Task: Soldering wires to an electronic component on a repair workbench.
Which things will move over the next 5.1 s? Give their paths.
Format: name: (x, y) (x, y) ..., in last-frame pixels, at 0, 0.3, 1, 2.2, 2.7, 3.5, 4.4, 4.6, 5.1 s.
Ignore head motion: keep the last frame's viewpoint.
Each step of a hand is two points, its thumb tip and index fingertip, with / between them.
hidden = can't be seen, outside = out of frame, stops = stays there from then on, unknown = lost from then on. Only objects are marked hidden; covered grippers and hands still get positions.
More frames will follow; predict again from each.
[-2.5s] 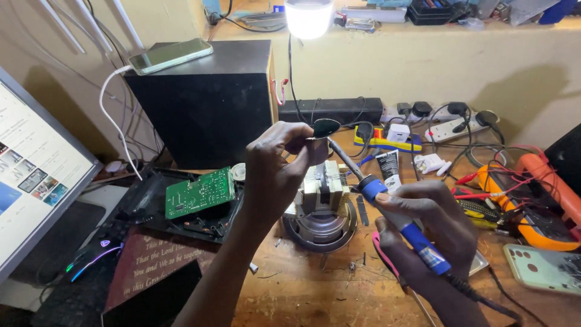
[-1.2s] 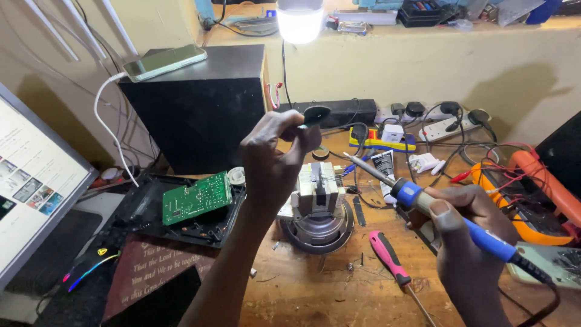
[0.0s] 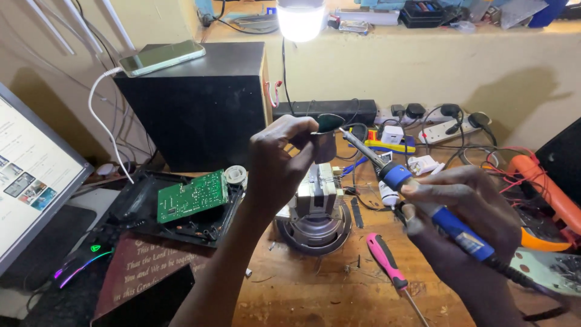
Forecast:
blue soldering iron: (416, 193) (412, 199) (449, 176) (427, 185) (418, 181) (423, 180) (405, 186) (429, 190) (436, 202)
folded green sandpaper piece: (326, 134) (333, 134) (338, 134) (314, 123) (328, 125) (334, 131) (329, 126) (313, 120) (325, 127)
left hand: (317, 138)/(320, 130) (321, 139)/(324, 134) (329, 138)/(331, 132) (308, 128)/(310, 121) (320, 131)/(322, 130) (325, 136)/(326, 128) (320, 132)/(323, 130) (308, 126)/(308, 120) (313, 128)/(317, 121)
right hand: (407, 203)/(410, 189) (407, 212)/(408, 199) (463, 177)/(457, 169) (435, 191)/(433, 179) (425, 188)/(427, 174) (433, 182)/(435, 177) (407, 202)/(405, 184) (432, 203)/(428, 192) (443, 202)/(442, 190)

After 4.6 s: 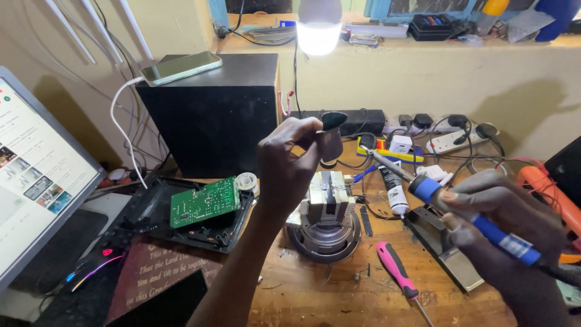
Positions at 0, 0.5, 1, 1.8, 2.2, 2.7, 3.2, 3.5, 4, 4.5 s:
blue soldering iron: (445, 203) (451, 214) (450, 192) (434, 209) (476, 211) (484, 212) (480, 207) (487, 227) (466, 197) (450, 188)
folded green sandpaper piece: (331, 133) (341, 139) (352, 146) (341, 137) (352, 147) (355, 154) (373, 168) (370, 161) (373, 257) (368, 300)
left hand: (326, 138)/(327, 132) (331, 140)/(336, 134) (344, 147)/(344, 138) (337, 140)/(335, 131) (355, 148)/(352, 136) (355, 154)/(353, 141) (353, 156)/(359, 158) (347, 167)/(352, 164) (355, 267)/(350, 245) (268, 284)/(269, 290)
right hand: (448, 215)/(444, 204) (458, 214)/(457, 203) (468, 194)/(450, 184) (440, 234)/(427, 215) (495, 236)/(494, 214) (507, 226)/(496, 209) (511, 208)/(486, 216) (505, 219)/(497, 224) (483, 200)/(468, 191) (463, 192)/(451, 181)

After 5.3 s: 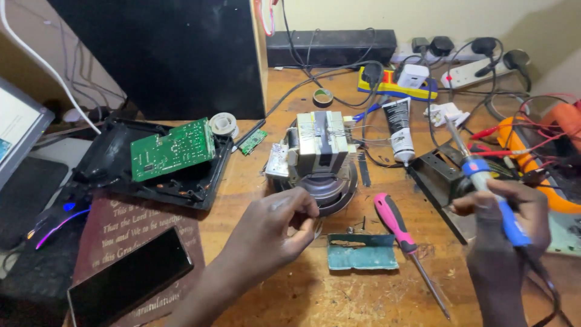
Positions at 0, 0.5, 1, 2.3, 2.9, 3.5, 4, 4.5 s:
blue soldering iron: (483, 184) (559, 241) (503, 218) stops
thin copper wire: (320, 224) (371, 214) (377, 213) hidden hidden hidden hidden hidden
left hand: (308, 224)/(309, 222) (356, 223)/(364, 221) (370, 216)/(368, 214) (159, 135)/(170, 119) (238, 149)/(243, 130) (231, 150)/(240, 137) (242, 147)/(247, 144) (266, 146)/(271, 143)
right hand: (490, 192)/(499, 187) outside (430, 250)/(430, 241) (382, 215)/(380, 207) (394, 200)/(395, 193) (384, 207)/(384, 198) (367, 209)/(367, 186) (361, 222)/(357, 190)

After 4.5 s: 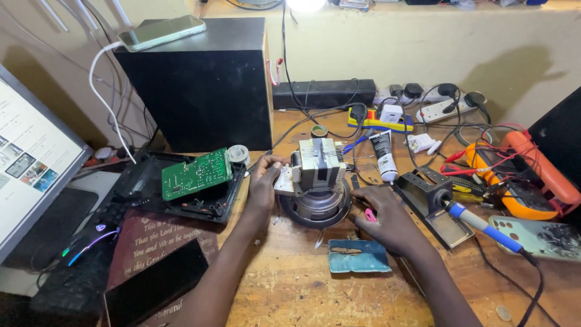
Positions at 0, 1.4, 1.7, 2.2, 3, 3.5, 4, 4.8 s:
needle-nose pliers: hidden hidden hidden (305, 126) (364, 87) (387, 66) (346, 110) (363, 109)
thin copper wire: hidden hidden hidden hidden hidden (326, 67) (333, 74) (349, 89)
left hand: (278, 164)/(281, 162) (293, 152)/(300, 150) (293, 147)/(297, 148) (304, 114)/(307, 111) (372, 109)/(377, 92) (325, 68)/(322, 61) (334, 87)/(315, 60) (350, 102)/(331, 66)
right hand: (355, 220)/(351, 196) (331, 154)/(330, 138) (328, 153)/(323, 151) (351, 130)/(343, 118) (380, 80)/(357, 86) (375, 58)/(358, 49) (327, 122)/(318, 120) (343, 116)/(342, 115)

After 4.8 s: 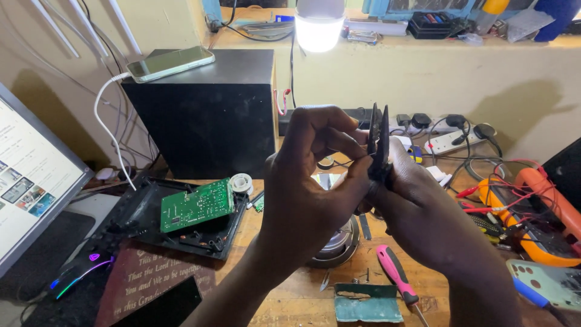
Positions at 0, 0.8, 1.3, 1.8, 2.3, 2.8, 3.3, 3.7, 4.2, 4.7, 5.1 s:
needle-nose pliers: (379, 163) (377, 169) (372, 170) (372, 169) (373, 172) (370, 173) (368, 173) (365, 169) (395, 170) (324, 274) (299, 296)
thin copper wire: (367, 153) (366, 158) (363, 159) (363, 160) (364, 162) (361, 163) (361, 163) (355, 158) (357, 156) (376, 164) (380, 167)
left hand: (367, 165)/(349, 130) (365, 169)/(348, 141) (363, 169)/(345, 141) (360, 172)/(340, 140) (360, 174)/(341, 141) (358, 175)/(338, 141) (355, 176)/(335, 140) (353, 171)/(329, 136) (358, 166)/(318, 138) (372, 173)/(344, 129) (376, 175)/(363, 132)
right hand: (356, 172)/(354, 165) (359, 178)/(362, 169) (360, 180)/(365, 172) (355, 179)/(363, 168) (353, 182)/(363, 169) (352, 184)/(357, 173) (352, 183)/(354, 165) (348, 181)/(356, 169) (370, 185)/(377, 172) (334, 295)/(342, 282) (312, 305)/(306, 283)

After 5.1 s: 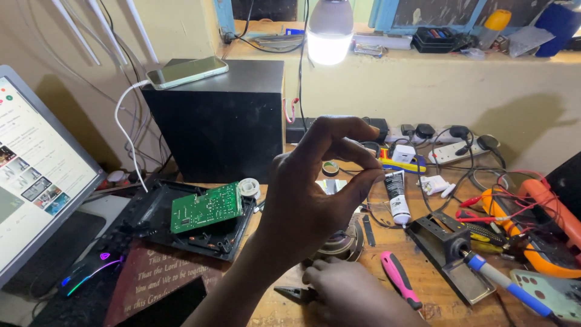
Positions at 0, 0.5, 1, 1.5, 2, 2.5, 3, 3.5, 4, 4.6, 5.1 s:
needle-nose pliers: (305, 296) (322, 298) stops
thin copper wire: (384, 170) (386, 173) (390, 177) (421, 168) (449, 160) (405, 169) (393, 174) (398, 173) (392, 171) (390, 170) (392, 177)
left hand: (380, 178)/(369, 139) (386, 180)/(381, 150) (380, 175)/(380, 181) (383, 185)/(383, 184) (313, 140)/(318, 140) (378, 211)/(378, 156) (386, 176)/(381, 178) (398, 197)/(381, 151) (379, 158)/(370, 204) (376, 160)/(367, 196) (388, 178)/(379, 180)
right hand: (317, 306)/(311, 285) (396, 183)/(390, 179) (393, 182)/(392, 190) (393, 189)/(400, 197) (463, 158)/(464, 161) (425, 169)/(422, 172) (417, 185)/(406, 169) (416, 171)/(419, 173) (405, 168)/(410, 176) (401, 169)/(407, 176) (400, 177)/(403, 177)

